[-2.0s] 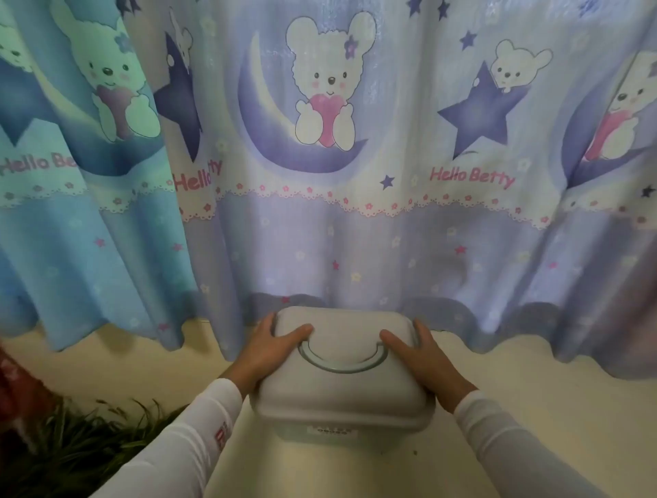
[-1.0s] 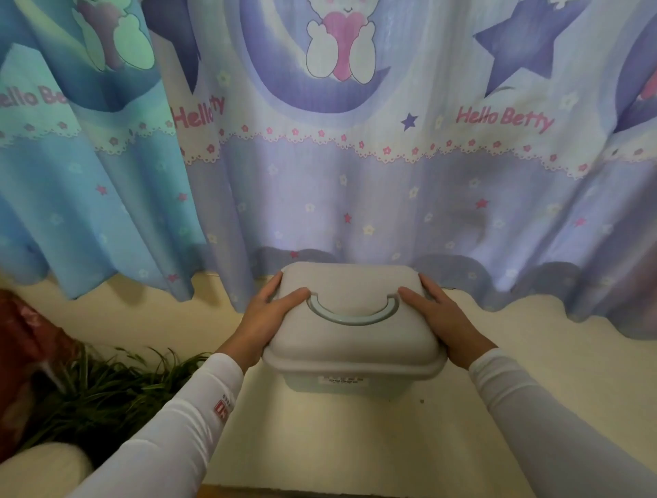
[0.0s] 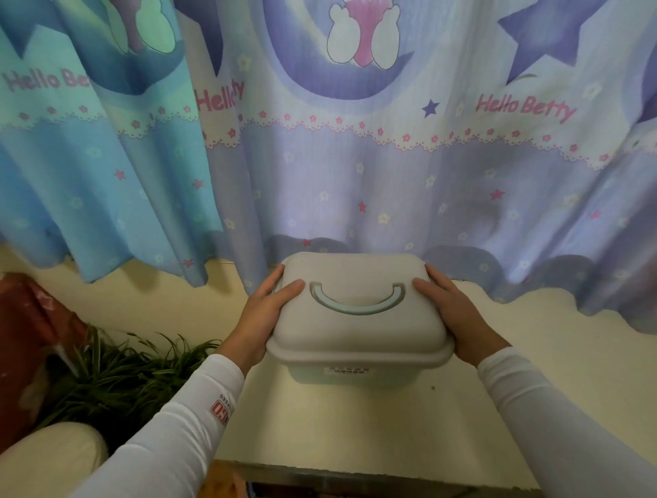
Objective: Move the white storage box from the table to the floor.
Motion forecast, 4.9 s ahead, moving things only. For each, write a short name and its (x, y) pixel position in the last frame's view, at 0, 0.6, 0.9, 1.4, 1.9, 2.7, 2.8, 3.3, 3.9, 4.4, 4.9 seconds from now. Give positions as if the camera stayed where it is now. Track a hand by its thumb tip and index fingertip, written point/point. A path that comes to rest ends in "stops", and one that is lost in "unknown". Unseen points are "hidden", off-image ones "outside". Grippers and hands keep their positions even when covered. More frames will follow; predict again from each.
white storage box: (358, 316) (286, 324) (231, 350) (23, 494) outside hidden hidden hidden hidden hidden hidden
left hand: (301, 280)/(286, 263) (211, 295)/(198, 273) (125, 337)/(88, 321) outside unknown
right hand: (414, 279)/(421, 264) (344, 277)/(351, 257) (286, 290)/(296, 261) (97, 371)/(129, 314) outside unknown

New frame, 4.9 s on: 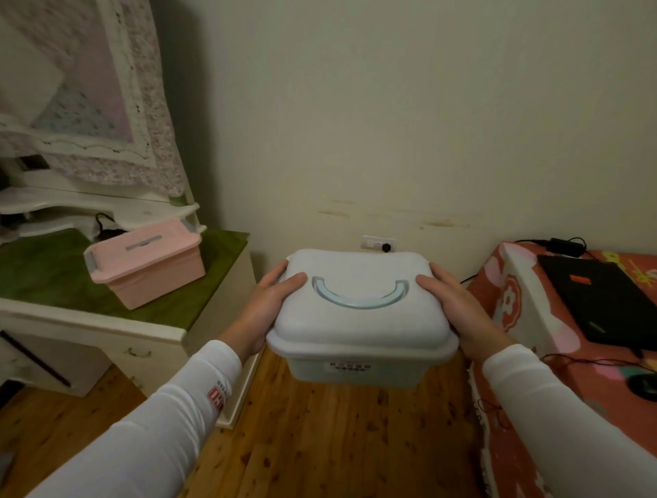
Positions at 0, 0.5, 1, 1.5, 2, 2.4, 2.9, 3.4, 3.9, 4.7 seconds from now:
white storage box: (361, 313) (352, 262) (341, 245) (339, 254) (337, 285) (335, 312) (337, 332) (338, 337) stops
left hand: (304, 276)/(291, 259) (313, 214)/(303, 209) (305, 198)/(293, 204) (306, 208)/(302, 211) (311, 244)/(305, 242) (310, 278)/(303, 274) (314, 302)/(308, 297) (316, 311)/(311, 304) (318, 316)/(313, 311) (319, 316)/(314, 313)
right hand: (418, 274)/(425, 261) (389, 221)/(398, 217) (369, 203)/(378, 200) (358, 211)/(367, 206) (355, 246)/(364, 242) (350, 278)/(358, 274) (350, 306)/(358, 299) (351, 315)/(358, 308) (352, 320)/(359, 313) (352, 320)/(360, 315)

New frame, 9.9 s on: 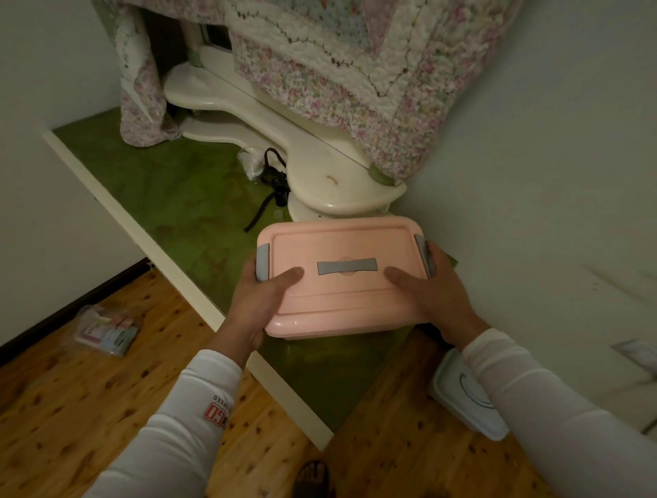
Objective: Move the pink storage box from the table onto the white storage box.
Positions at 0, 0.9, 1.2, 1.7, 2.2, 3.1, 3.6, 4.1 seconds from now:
pink storage box: (347, 275) (507, 326) (546, 354) (563, 393) (537, 393) (510, 378) (501, 384) (504, 384)
left hand: (302, 269)/(273, 252) (487, 306)/(457, 273) (531, 331)/(503, 298) (551, 365)/(519, 333) (525, 367)/(505, 341) (493, 361)/(478, 340) (483, 368)/(470, 348) (485, 363)/(470, 344)
right hand: (386, 265)/(425, 239) (595, 338)/(626, 330) (639, 373)/outside (644, 416)/outside (593, 411)/(607, 413) (544, 393)/(556, 398) (531, 399)/(546, 404) (534, 398)/(548, 402)

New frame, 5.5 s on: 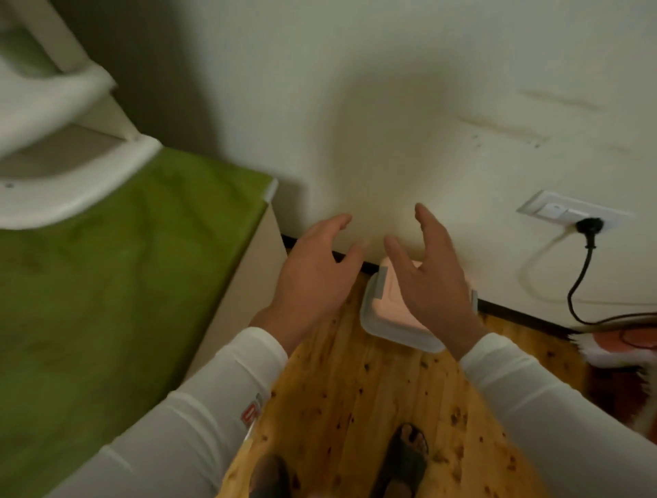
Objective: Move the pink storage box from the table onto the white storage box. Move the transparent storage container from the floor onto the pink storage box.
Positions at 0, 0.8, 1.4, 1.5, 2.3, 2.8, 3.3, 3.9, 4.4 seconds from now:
left hand: (363, 237)/(349, 209) outside unknown
right hand: (389, 234)/(419, 201) outside/(2, 57) unknown

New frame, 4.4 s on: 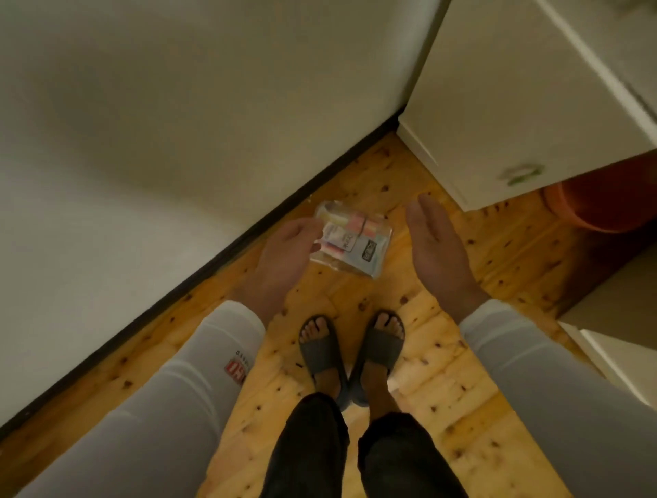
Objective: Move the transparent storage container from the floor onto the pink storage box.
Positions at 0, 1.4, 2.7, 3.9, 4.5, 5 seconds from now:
transparent storage container: (351, 240) (351, 241) (369, 233) (491, 285) outside hidden
left hand: (320, 218)/(324, 222) (332, 218)/(322, 222) (344, 219)/(333, 219) (477, 247)/(380, 226) unknown
right hand: (413, 203)/(419, 191) (373, 233)/(380, 240) (398, 217)/(409, 222) outside/(618, 280) unknown

